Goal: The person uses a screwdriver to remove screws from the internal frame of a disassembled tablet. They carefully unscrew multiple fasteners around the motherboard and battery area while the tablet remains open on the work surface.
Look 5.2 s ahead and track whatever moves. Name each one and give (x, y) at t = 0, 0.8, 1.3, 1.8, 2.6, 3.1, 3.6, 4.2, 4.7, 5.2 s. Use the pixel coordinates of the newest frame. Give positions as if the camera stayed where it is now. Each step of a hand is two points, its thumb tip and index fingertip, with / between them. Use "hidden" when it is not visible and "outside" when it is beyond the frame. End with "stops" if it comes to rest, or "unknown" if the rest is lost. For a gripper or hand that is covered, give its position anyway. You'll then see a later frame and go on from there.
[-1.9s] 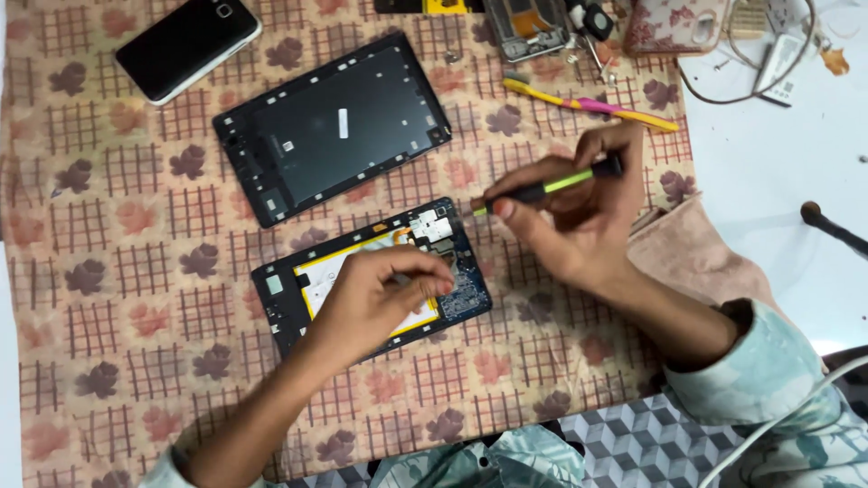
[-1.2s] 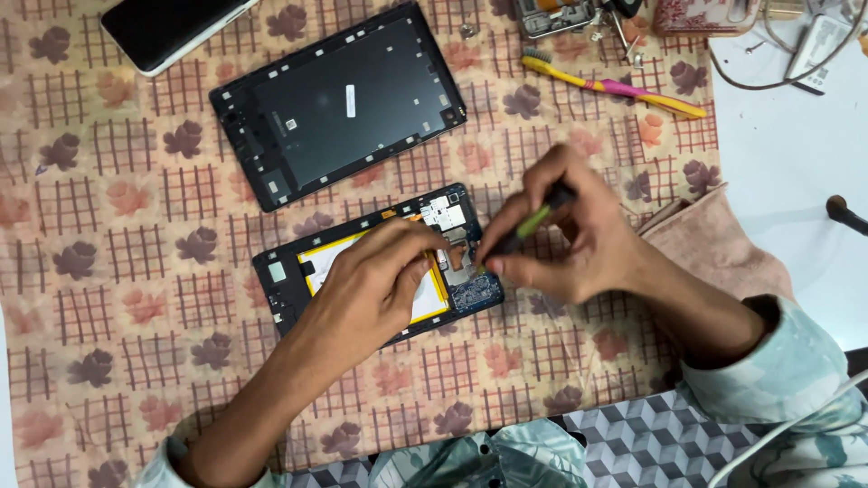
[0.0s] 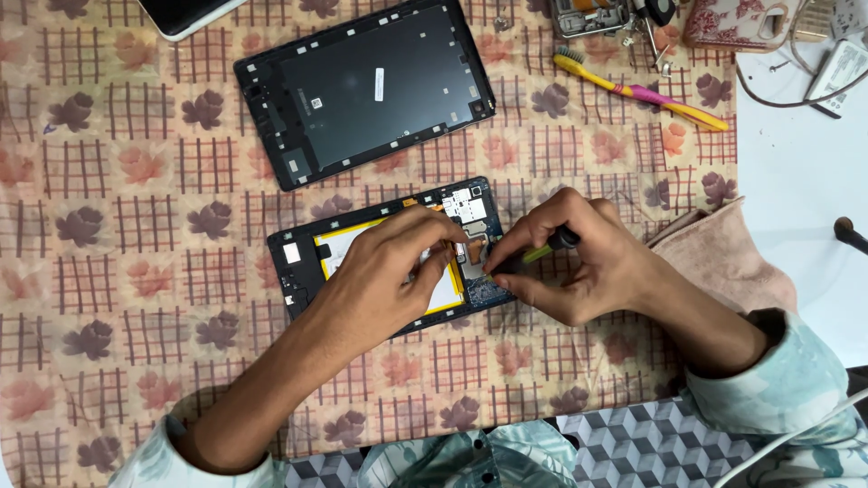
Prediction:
left hand: (445, 257)/(458, 244) (447, 258)/(461, 245) (447, 257)/(461, 246) (446, 258)/(460, 247) (452, 280)/(462, 250) (463, 282)/(466, 254) (461, 284)/(467, 252) (448, 291)/(468, 255) stops

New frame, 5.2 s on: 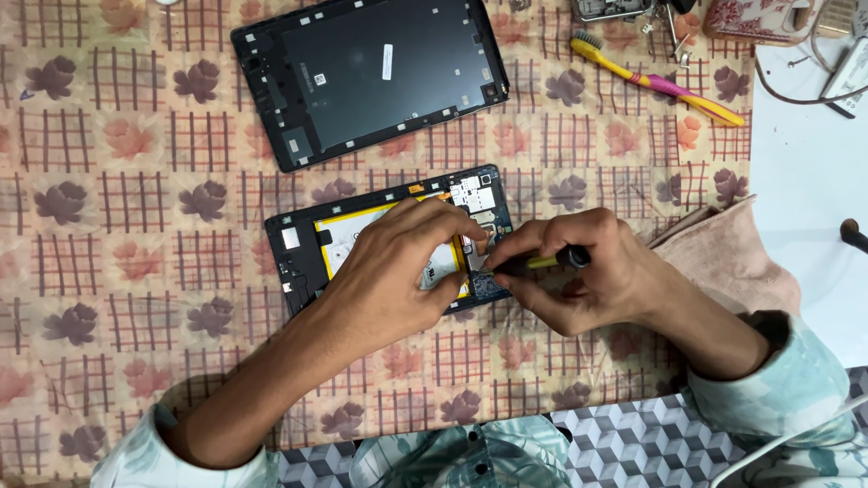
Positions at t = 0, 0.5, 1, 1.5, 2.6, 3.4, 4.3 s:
black and green screwdriver: (536, 263) (534, 267) (516, 268) (511, 272) (503, 270) (506, 273) (485, 308)
left hand: (451, 283)/(472, 242) (450, 284)/(472, 244) (454, 275)/(469, 241) (449, 261)/(466, 231) (448, 253)/(462, 218) (423, 218)/(405, 155) (432, 112)/(460, 105)
right hand: (512, 276)/(553, 241) (508, 278)/(549, 244) (506, 297)/(516, 250) (488, 293)/(521, 245) (508, 295)/(484, 266) (516, 300)/(492, 274) (500, 319)/(525, 309)

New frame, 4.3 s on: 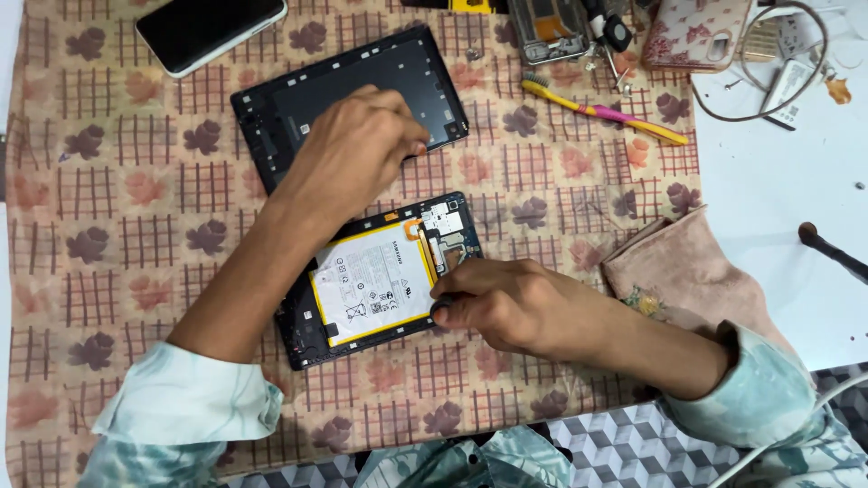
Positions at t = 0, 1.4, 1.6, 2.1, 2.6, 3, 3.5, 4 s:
black and green screwdriver: (442, 304) (527, 171) (526, 207) (536, 170) (528, 176) (547, 242) (538, 264) (535, 262)
left hand: (397, 146)/(422, 139) (410, 247)/(427, 270) (424, 245)/(437, 281) (463, 296)/(483, 290) (471, 286)/(487, 280) (459, 284)/(478, 268) stops
right hand: (460, 316)/(470, 299) (508, 179)/(576, 125) (501, 227)/(579, 179) (515, 182)/(596, 137) (507, 192)/(577, 151) (525, 248)/(586, 195) (518, 283)/(578, 244) (515, 284)/(565, 240)

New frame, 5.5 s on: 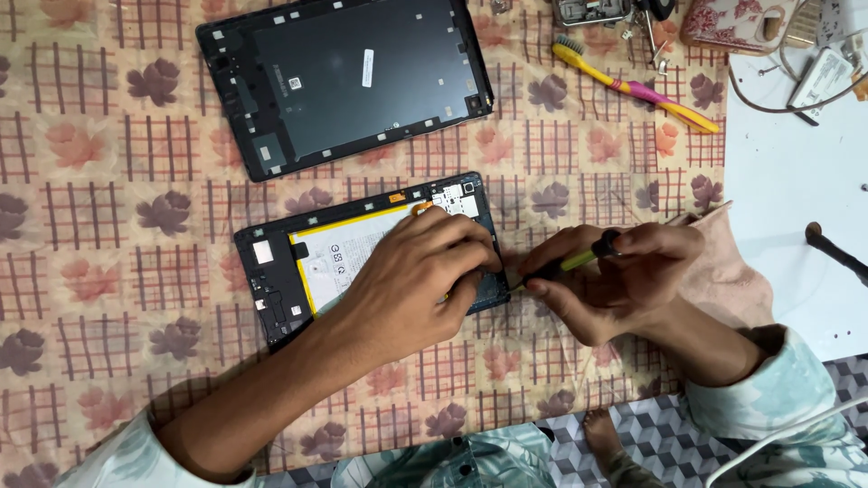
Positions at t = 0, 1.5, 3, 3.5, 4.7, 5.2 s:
black and green screwdriver: (563, 264) (561, 263) (554, 277) (548, 303) (538, 296) (556, 290)
left hand: (467, 286)/(483, 271) (468, 292)/(487, 291) (465, 288)/(489, 270) (464, 284)/(494, 266) (466, 280)/(500, 217) (468, 253)/(501, 186)
right hand: (534, 284)/(605, 243) (537, 279)/(606, 235) (595, 275)/(529, 283) (565, 305)/(515, 301) (521, 322)/(511, 298) (541, 323)/(537, 312)

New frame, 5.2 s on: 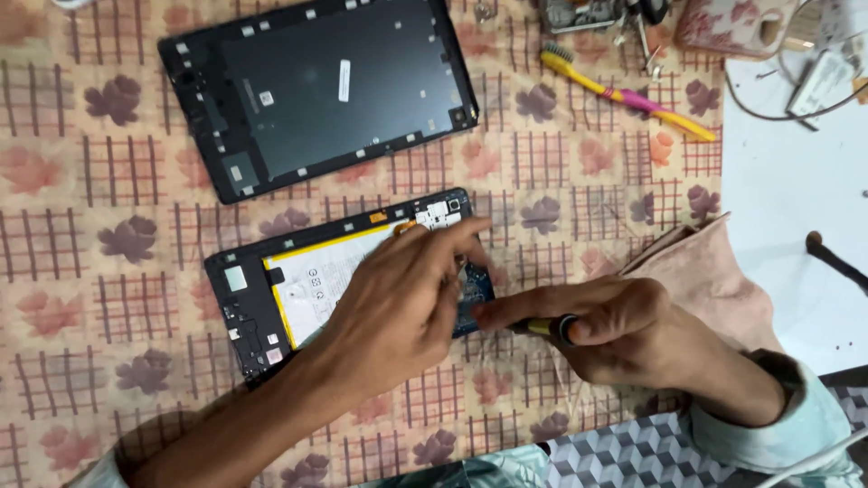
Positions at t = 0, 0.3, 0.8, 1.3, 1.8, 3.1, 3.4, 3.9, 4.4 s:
black and green screwdriver: (537, 327) (524, 322) (518, 328) (481, 339) (533, 353) (553, 324) (542, 336) (586, 306) (537, 300)
left hand: (449, 282)/(482, 214) (413, 260)/(430, 210) (393, 238)/(376, 171) (362, 153)/(370, 138) (378, 161)/(357, 129) (448, 253)/(463, 282) (449, 255)/(462, 276) (444, 254)/(465, 254) (384, 218)/(404, 200)
right hand: (523, 360)/(518, 351) (505, 342)/(504, 329) (505, 357)/(495, 327) (502, 369)/(540, 352) (503, 368)/(568, 323) (587, 351)/(607, 349) (531, 345)/(529, 295) (562, 309)/(631, 309) (523, 312)/(570, 298)

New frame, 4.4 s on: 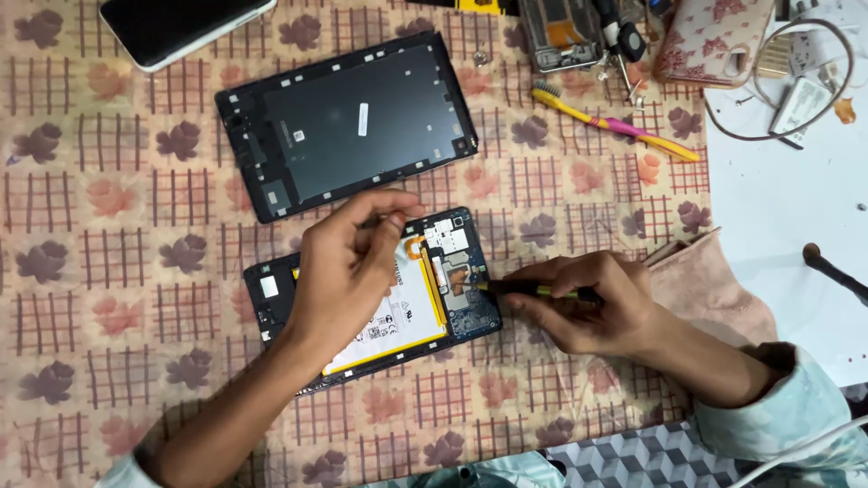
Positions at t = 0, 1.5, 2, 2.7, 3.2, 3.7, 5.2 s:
black and green screwdriver: (534, 289) (508, 304) (506, 302) (516, 296) (516, 296) (529, 301) (536, 290)
left hand: (401, 222)/(417, 208) (413, 235)/(422, 229) (413, 236)/(422, 229) (413, 238)/(425, 229) (415, 238)/(426, 231) (444, 272)/(442, 248) (454, 276)/(460, 259)
right hand: (523, 301)/(561, 284) (502, 313)/(542, 311) (501, 310)/(541, 308) (518, 300)/(549, 301) (517, 300)/(550, 303) (508, 292)/(539, 296) (523, 300)/(562, 281)

